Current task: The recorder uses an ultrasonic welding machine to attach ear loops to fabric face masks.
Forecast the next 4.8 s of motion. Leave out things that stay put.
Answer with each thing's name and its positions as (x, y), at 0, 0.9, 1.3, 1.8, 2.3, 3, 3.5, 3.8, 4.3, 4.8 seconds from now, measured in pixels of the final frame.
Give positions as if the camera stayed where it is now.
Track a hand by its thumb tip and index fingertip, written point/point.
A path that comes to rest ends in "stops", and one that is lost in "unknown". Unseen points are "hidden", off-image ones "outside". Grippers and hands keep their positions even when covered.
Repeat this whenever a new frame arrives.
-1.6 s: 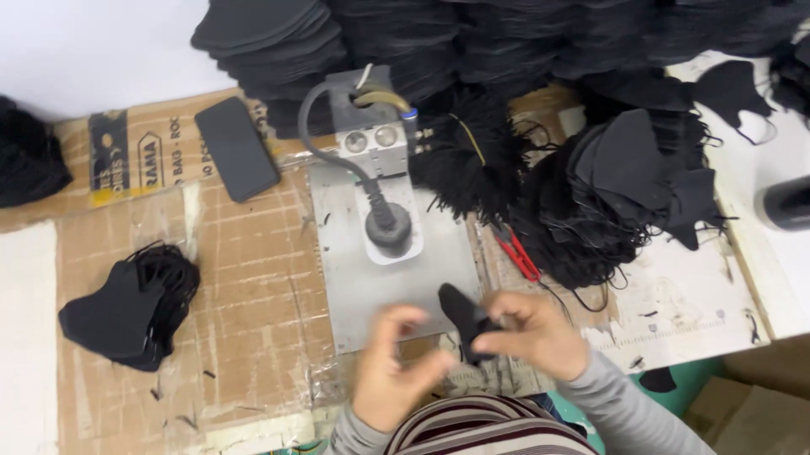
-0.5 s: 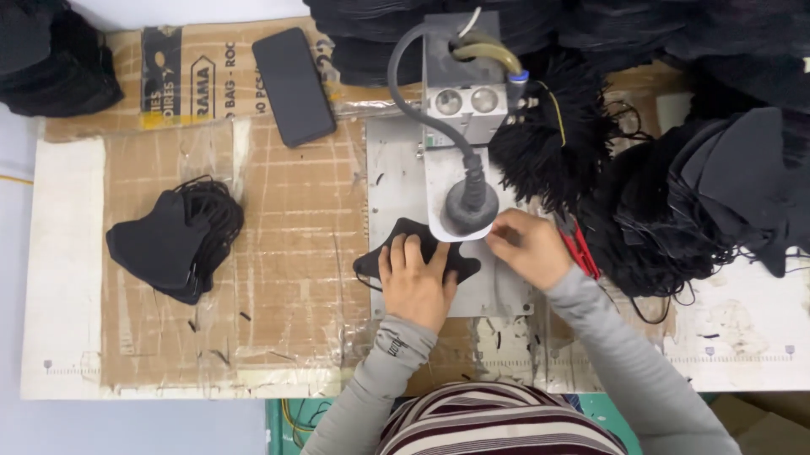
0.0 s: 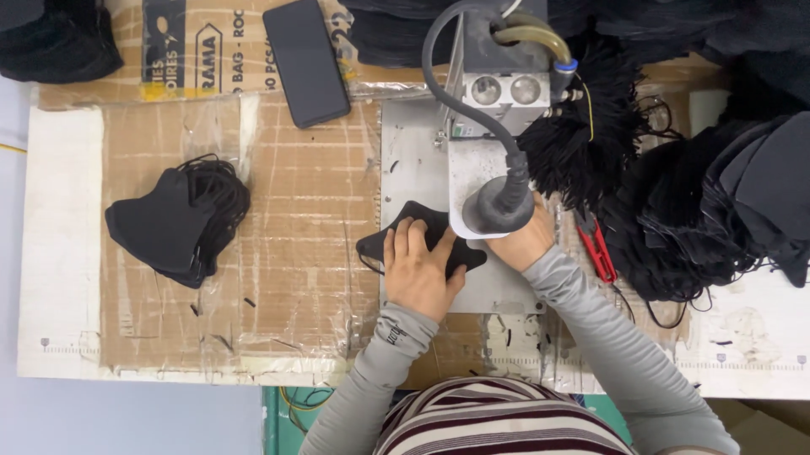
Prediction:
black fabric face mask: (420, 243) (409, 209) (408, 207) (447, 265) (451, 273) (185, 232) stops
black fabric face mask: (778, 183) (778, 183) (778, 183) (778, 183) (778, 183) (802, 160) (514, 277) (462, 266) (439, 248) (432, 242)
left hand: (463, 270)/(453, 225) (455, 239)/(442, 193) (454, 239)/(440, 192) (430, 276)/(433, 237) (398, 278)/(390, 241) (148, 278)/(107, 262) (456, 323)/(474, 303) (451, 305)/(451, 287) (457, 275)/(465, 234) (468, 272)/(461, 230)
right hand: (481, 220)/(484, 209) (489, 231)/(489, 214) (488, 229)/(490, 211) (525, 259)/(533, 237) (553, 295)/(544, 266) outside (560, 295)/(562, 288) (576, 179)/(562, 167) (563, 185)/(562, 176) (494, 229)/(495, 213)

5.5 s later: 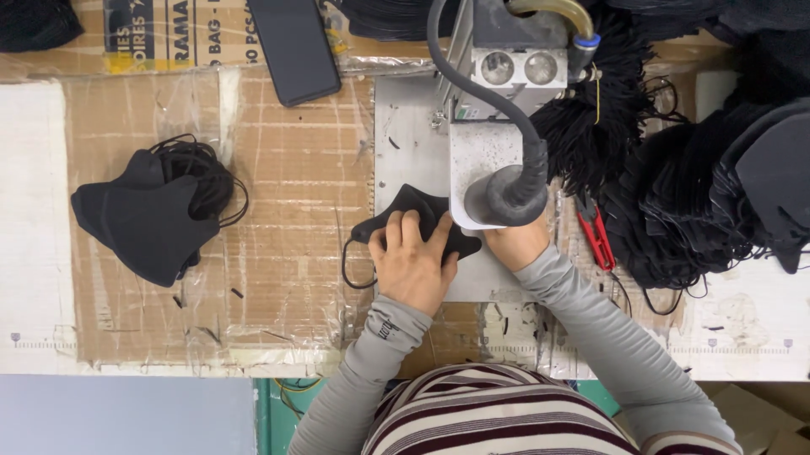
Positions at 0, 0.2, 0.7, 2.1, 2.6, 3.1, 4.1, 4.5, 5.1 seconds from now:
black fabric face mask: (415, 226) (414, 225) (402, 197) (390, 215) (135, 238) (172, 240) stops
black fabric face mask: (777, 183) (777, 183) (777, 183) hidden (781, 140) (559, 301) (425, 241) (423, 238) (421, 227)
left hand: (454, 256)/(448, 213) (453, 254)/(445, 213) (444, 225)/(433, 181) (363, 228)/(363, 192) (152, 269)/(81, 249) (521, 351)/(516, 284) (469, 258)/(448, 219) (435, 252)/(445, 220) (460, 256)/(444, 210)
right hand: (478, 212)/(477, 194) (484, 216)/(483, 198) (492, 225)/(489, 212) (684, 204)/(694, 199) (731, 174)/(750, 158) (553, 321)/(569, 310) (498, 224)/(494, 206) (486, 233)/(483, 224) (484, 208)/(488, 190)

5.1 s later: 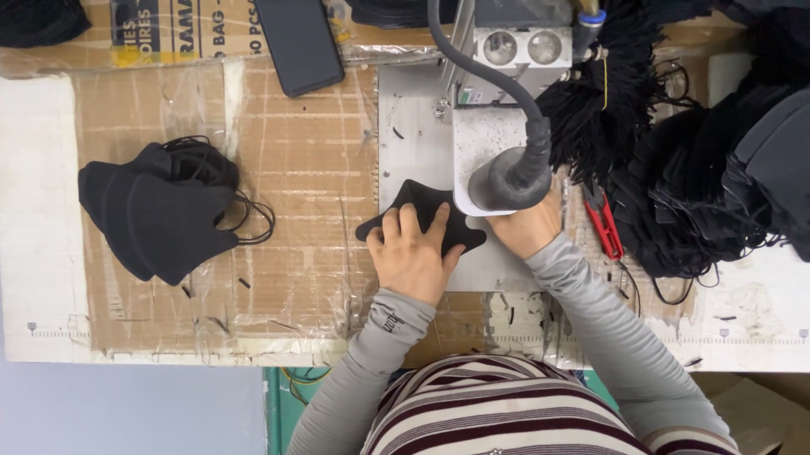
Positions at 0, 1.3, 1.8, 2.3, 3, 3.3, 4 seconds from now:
black fabric face mask: (420, 220) (408, 191) (409, 185) (368, 216) (157, 209) (179, 231) (179, 231)
black fabric face mask: (782, 158) (782, 158) (782, 158) (783, 142) (783, 119) (801, 134) (456, 245)
left hand: (460, 250)/(444, 204) (451, 220)/(427, 175) (448, 215)/(426, 169) (336, 233)/(334, 195) (170, 248)/(122, 224) (291, 257)/(285, 239) (446, 289)/(447, 273)
right hand: (484, 201)/(488, 183) (481, 208)/(486, 188) (486, 205)/(487, 185) (663, 212)/(665, 205) (739, 164)/(783, 138) (806, 197)/outside (585, 116)/(588, 109)

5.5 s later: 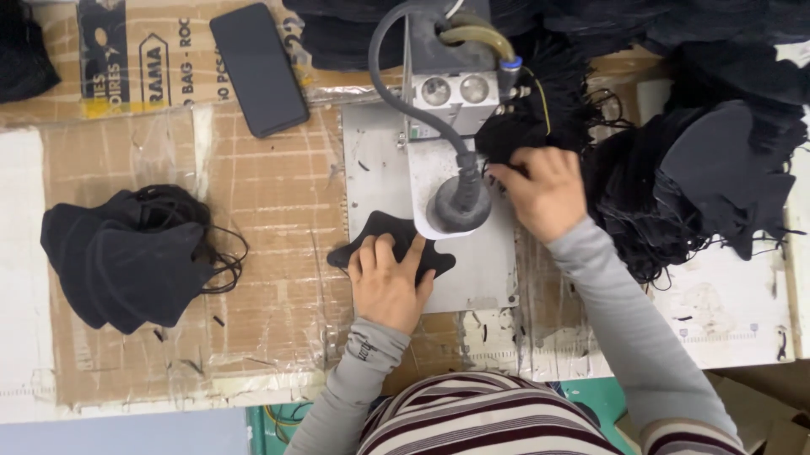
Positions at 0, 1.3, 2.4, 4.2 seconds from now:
black fabric face mask: (392, 252) (384, 242) (372, 210) (150, 269)
left hand: (431, 273)/(421, 233) (425, 267)/(412, 226) (417, 236)/(403, 195) (304, 292)/(277, 261)
right hand: (515, 180)/(498, 168) (451, 224)/(453, 205) (448, 225)/(450, 210) unknown

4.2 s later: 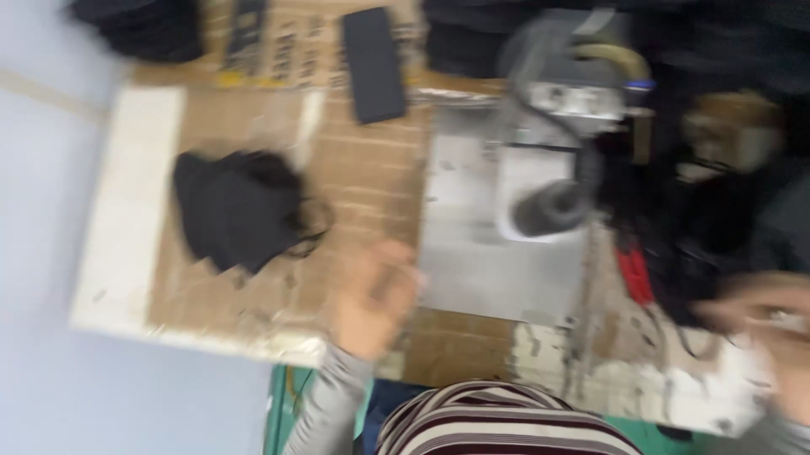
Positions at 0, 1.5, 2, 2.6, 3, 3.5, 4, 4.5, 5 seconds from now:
black fabric face mask: hidden (480, 276) (474, 262) (473, 257) (471, 235) (471, 231) (472, 224) (475, 226) (434, 253)
left hand: (404, 277)/(389, 245) (495, 299)/(503, 275) (511, 293)/(506, 251) (509, 289)/(505, 247) (509, 268)/(502, 226) (509, 264)/(502, 221) (510, 257)/(503, 216) (511, 260)/(502, 216) (395, 264)/(400, 236)

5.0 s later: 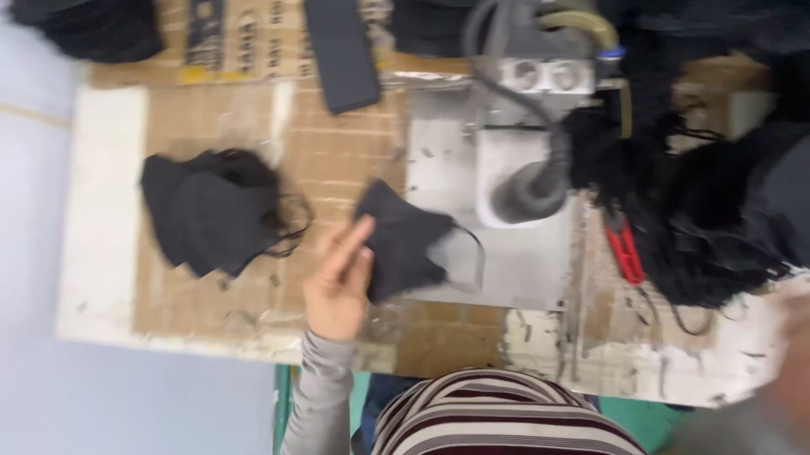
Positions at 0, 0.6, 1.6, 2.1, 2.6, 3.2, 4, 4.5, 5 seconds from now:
black fabric face mask: (399, 243) (200, 222) (246, 235) (246, 235) (246, 235) (246, 235) (246, 235) (246, 235) hidden
black fabric face mask: (782, 190) (798, 158) (495, 270) (467, 242) (460, 235) (446, 216) (444, 204) (386, 230) (268, 225)
left hand: (361, 255)/(363, 225) (216, 252)/(180, 221) (502, 295)/(494, 258) (492, 273)/(488, 230) (488, 269)/(484, 227) (482, 246)/(473, 202) (481, 238)/(471, 192) (365, 243)/(356, 203) (303, 241)/(285, 219)

